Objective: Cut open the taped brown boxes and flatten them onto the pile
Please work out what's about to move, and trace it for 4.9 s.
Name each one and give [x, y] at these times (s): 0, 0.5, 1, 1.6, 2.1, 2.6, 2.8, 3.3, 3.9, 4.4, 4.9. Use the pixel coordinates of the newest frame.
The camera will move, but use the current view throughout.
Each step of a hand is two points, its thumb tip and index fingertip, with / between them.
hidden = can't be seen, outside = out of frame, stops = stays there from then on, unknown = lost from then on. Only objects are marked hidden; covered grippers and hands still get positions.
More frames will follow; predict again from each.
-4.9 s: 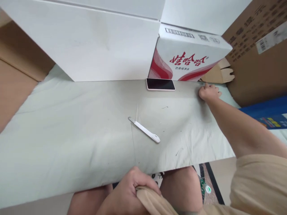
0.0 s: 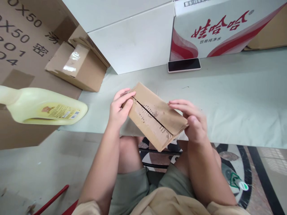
white utility knife: hidden hidden hidden [164, 106] [211, 93] [190, 105] [186, 104] [182, 104] [196, 109] [232, 105] [196, 93]
small brown taped cardboard box: [155, 117] [127, 89] [142, 106] [134, 112] [176, 115] [175, 117] [175, 117] [174, 117] [175, 117] [170, 119] [162, 126]
left hand: [132, 99]/[134, 94] [102, 107]/[116, 106] [123, 114]/[122, 110] [120, 102]/[120, 96] [160, 104]/[158, 94] [162, 111]/[161, 94] [160, 110]/[161, 95] [160, 110]/[161, 96] [160, 109]/[160, 95] [142, 97]/[140, 98] [131, 117]/[127, 107]
right hand: [187, 115]/[169, 111] [161, 124]/[150, 101] [161, 119]/[157, 120] [167, 112]/[168, 111] [208, 110]/[203, 101] [187, 111]/[182, 106] [183, 112]/[178, 105] [179, 111]/[174, 104] [191, 109]/[184, 106] [258, 118]/[243, 106] [208, 101]/[189, 94]

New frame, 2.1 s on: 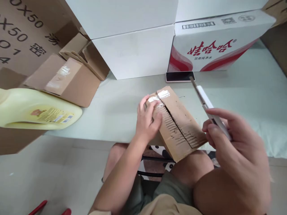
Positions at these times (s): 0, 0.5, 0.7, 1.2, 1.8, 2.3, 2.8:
white utility knife: [209, 106] [190, 116] [187, 115] [182, 115] [196, 120] [228, 120] [195, 105]
small brown taped cardboard box: [176, 124] [175, 125] [175, 126] [173, 125] [175, 126] [169, 127] [163, 134]
left hand: [161, 113]/[159, 103] [163, 119]/[162, 103] [161, 119]/[161, 104] [161, 118]/[161, 104] [161, 118]/[161, 104] [144, 106]/[141, 105] [134, 125]/[129, 114]
right hand: [206, 122]/[201, 112] [188, 122]/[182, 116] [184, 122]/[179, 115] [180, 121]/[174, 113] [191, 120]/[184, 116] [250, 132]/[237, 121] [207, 113]/[189, 106]

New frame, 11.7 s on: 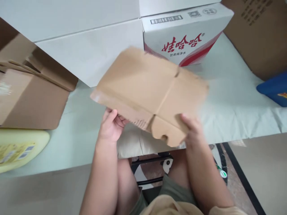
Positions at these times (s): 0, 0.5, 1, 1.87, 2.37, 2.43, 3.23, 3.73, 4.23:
small brown taped cardboard box: [150, 96] [188, 69] [221, 45] stops
small brown taped cardboard box: [29, 100] [29, 100] [29, 100] [29, 100] [23, 102] [22, 103] [120, 132] [139, 121] [140, 126]
left hand: [117, 107]/[115, 102] [103, 109]/[112, 107] [114, 102]/[120, 102] [20, 143]/[30, 149] [15, 149]/[20, 156] [16, 150]/[19, 157] [34, 126]/[62, 126] [83, 121]/[98, 118] [98, 112]/[100, 106]

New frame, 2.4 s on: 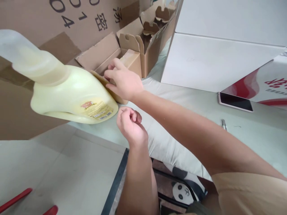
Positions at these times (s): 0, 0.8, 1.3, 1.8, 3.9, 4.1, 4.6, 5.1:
white utility knife: [224, 125] [224, 125] [224, 125] [224, 125] [224, 125] [224, 125] [224, 125] [228, 133]
small brown taped cardboard box: [112, 67] [184, 134] [205, 132] [203, 138] [219, 119] [209, 128] [192, 135] [190, 135]
left hand: [131, 110]/[131, 117] [164, 98]/[167, 107] [211, 116]/[201, 116] [214, 112]/[206, 105] unknown
right hand: [106, 83]/[109, 82] [249, 170]/[246, 166] [270, 161]/outside [281, 169]/[268, 156] [284, 177]/[276, 149] outside/[260, 147] [270, 176]/[257, 157] [228, 141]/[226, 131]

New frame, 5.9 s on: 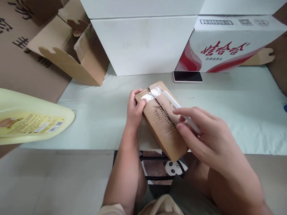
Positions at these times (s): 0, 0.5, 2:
white utility knife: [180, 111] [181, 116] [172, 114]
right hand: [181, 124]/[172, 118] [174, 120]/[167, 118] [170, 118]/[161, 113]

